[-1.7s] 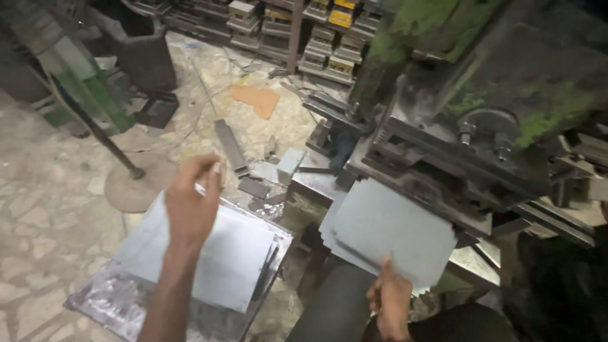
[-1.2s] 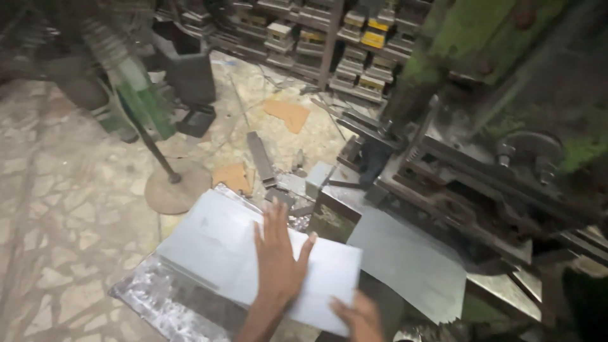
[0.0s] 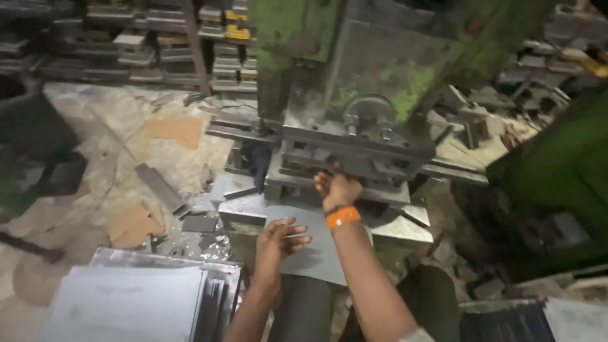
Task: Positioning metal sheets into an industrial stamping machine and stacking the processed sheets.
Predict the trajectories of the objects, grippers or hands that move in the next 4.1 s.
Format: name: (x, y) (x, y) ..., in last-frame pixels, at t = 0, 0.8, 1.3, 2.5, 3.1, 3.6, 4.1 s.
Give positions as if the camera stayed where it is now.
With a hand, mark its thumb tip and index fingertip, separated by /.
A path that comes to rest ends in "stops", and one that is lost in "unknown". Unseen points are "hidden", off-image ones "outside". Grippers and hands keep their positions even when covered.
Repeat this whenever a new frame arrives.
grey metal sheet: (337, 161) (335, 158) (331, 163) (310, 242) stops
grey metal sheet: (128, 306) (128, 306) (128, 306) (128, 306) (170, 319) (125, 339) (230, 277)
left hand: (284, 224)/(292, 221) (301, 230)/(308, 226) (298, 229)/(304, 223) (44, 277)/(17, 269) (135, 301)/(81, 292) (109, 309)/(44, 307) (169, 292)/(139, 284)
right hand: (337, 172)/(330, 173) (333, 168)/(325, 177) (329, 171)/(323, 180) (273, 295)/(271, 310) (232, 331)/(222, 325) (233, 337)/(232, 330) (303, 289)/(296, 271)

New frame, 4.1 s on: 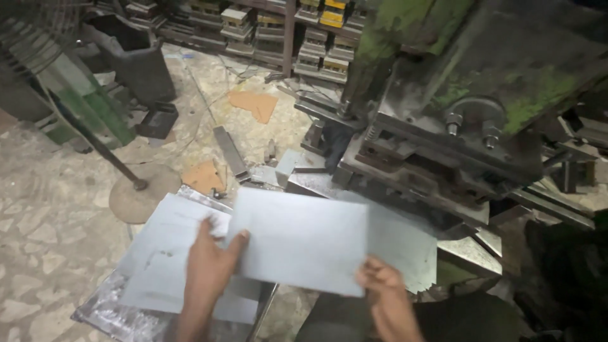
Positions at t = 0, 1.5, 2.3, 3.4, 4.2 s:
grey metal sheet: (297, 240) (419, 164) (410, 168) (364, 248) (364, 248)
grey metal sheet: (176, 261) (176, 261) (176, 261) (218, 265) (400, 208)
left hand: (247, 233)/(223, 218) (364, 206)/(370, 206) (358, 205)/(364, 203) (244, 233)/(215, 215) (346, 203)/(347, 195)
right hand: (359, 276)/(354, 258) (419, 173)/(409, 177) (411, 174)/(401, 179) (288, 289)/(287, 282) (393, 249)/(390, 250)

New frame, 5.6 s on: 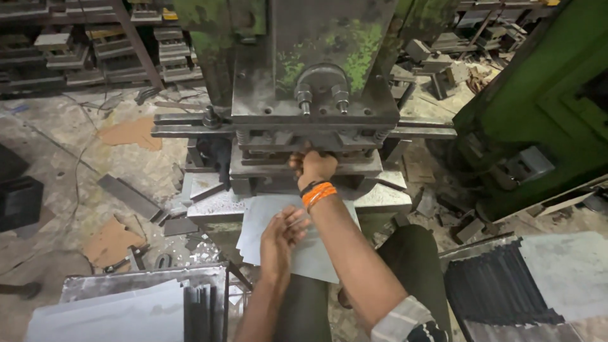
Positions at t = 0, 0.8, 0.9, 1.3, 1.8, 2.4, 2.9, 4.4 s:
grey metal sheet: (309, 147) (309, 146) (307, 145) (304, 143) (303, 147) (300, 165) (280, 260) (280, 260)
grey metal sheet: (109, 315) (109, 315) (109, 315) (109, 315) (109, 315) (109, 315) outside (187, 332)
left hand: (278, 219)/(293, 209) (285, 224)/(294, 218) (286, 224)/(294, 218) (285, 223)/(294, 219) (286, 225)/(293, 219) (205, 234)/(207, 225) (195, 298)/(140, 295) (124, 324)/(82, 321)
right hand: (315, 154)/(310, 152) (312, 154)/(305, 166) (311, 154)/(304, 168) (310, 156)/(302, 167) (308, 157)/(301, 167) (317, 174)/(315, 175) (256, 315)/(261, 315) (256, 324)/(255, 301)

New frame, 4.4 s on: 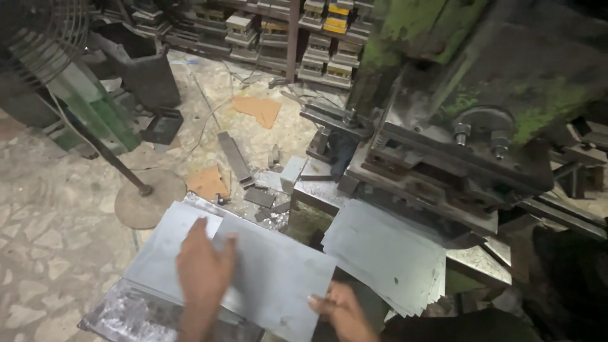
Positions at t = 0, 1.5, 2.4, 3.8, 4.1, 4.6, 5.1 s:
grey metal sheet: (266, 277) (238, 265) (234, 269) (420, 209) (424, 190) (426, 178) (432, 179)
left hand: (232, 243)/(206, 225) (190, 232)/(182, 225) (185, 231)/(172, 234) (331, 220)/(340, 218) (331, 236)/(341, 236) (357, 253)/(366, 256) (360, 256)/(370, 259)
right hand: (314, 305)/(318, 287) (303, 257)/(302, 262) (296, 263)/(297, 268) (424, 240)/(424, 245) (420, 202)/(412, 207) (426, 182)/(421, 184) (426, 187)/(418, 189)

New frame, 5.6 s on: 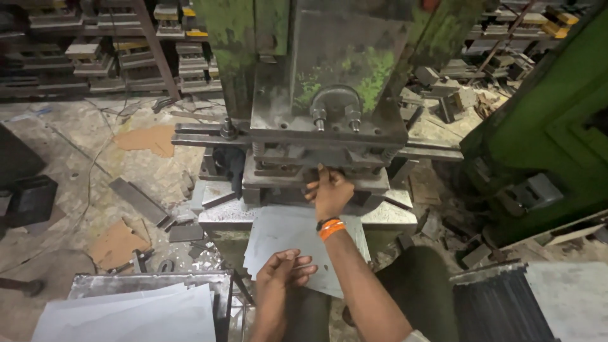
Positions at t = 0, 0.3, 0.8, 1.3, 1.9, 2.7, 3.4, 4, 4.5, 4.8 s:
grey metal sheet: (321, 159) (317, 162) (313, 167) (299, 240) (306, 264) (306, 264) (306, 264) (306, 264) (306, 264) hidden
grey metal sheet: (131, 316) (131, 316) (131, 316) (131, 316) (230, 267) (318, 161) (320, 164) (316, 167) (317, 172) (293, 245)
left hand: (290, 257)/(299, 254) (292, 245)/(301, 239) (282, 247)/(291, 241) (115, 298)/(102, 283) (196, 268)/(160, 262) (275, 193)/(286, 197) (305, 231)/(311, 228) (304, 234)/(308, 229) (275, 231)/(280, 230) (201, 240)/(205, 232)
right hand: (323, 169)/(317, 178) (321, 168)/(316, 179) (320, 170)/(316, 170) (320, 263)/(316, 281) (296, 280)/(289, 264) (320, 171)/(315, 169) (318, 175)/(315, 182) (317, 178)/(312, 183) (331, 178)/(328, 179) (321, 263)/(318, 276)

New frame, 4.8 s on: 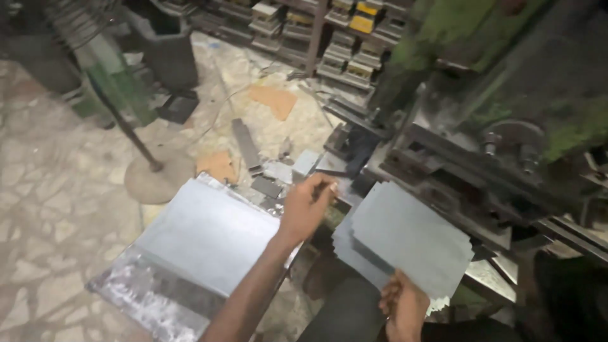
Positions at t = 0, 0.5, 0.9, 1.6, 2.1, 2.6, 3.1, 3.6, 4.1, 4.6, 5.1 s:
grey metal sheet: (410, 237) (430, 262) (430, 262) (430, 262) (430, 262) (430, 262) (430, 262) (430, 262) hidden hidden hidden
grey metal sheet: (209, 237) (237, 252) (345, 227) (438, 195) (448, 189) (456, 188) (447, 185) (435, 190) (404, 234) (386, 259) (386, 259)
grey metal sheet: hidden hidden (216, 222) (216, 222) (216, 222) (216, 222) (216, 222) (216, 222) (216, 222) (216, 251) (335, 236)
left hand: (332, 190)/(336, 185) (272, 233)/(248, 208) (289, 214)/(281, 203) (374, 187)/(384, 196) (395, 233)/(400, 238) (397, 239)/(402, 241) (392, 237)/(398, 238) (392, 231)/(398, 236) (315, 176)/(317, 179) (262, 228)/(237, 198) (304, 215)/(288, 203)
right hand: (403, 271)/(394, 281) (277, 274)/(275, 265) (407, 258)/(402, 249) (431, 202)/(422, 208) (441, 190)/(435, 194) (446, 196)/(433, 202) (439, 194)/(427, 199) (430, 192)/(424, 193) (395, 260)/(384, 273) (270, 276)/(269, 265) (399, 255)/(400, 251)

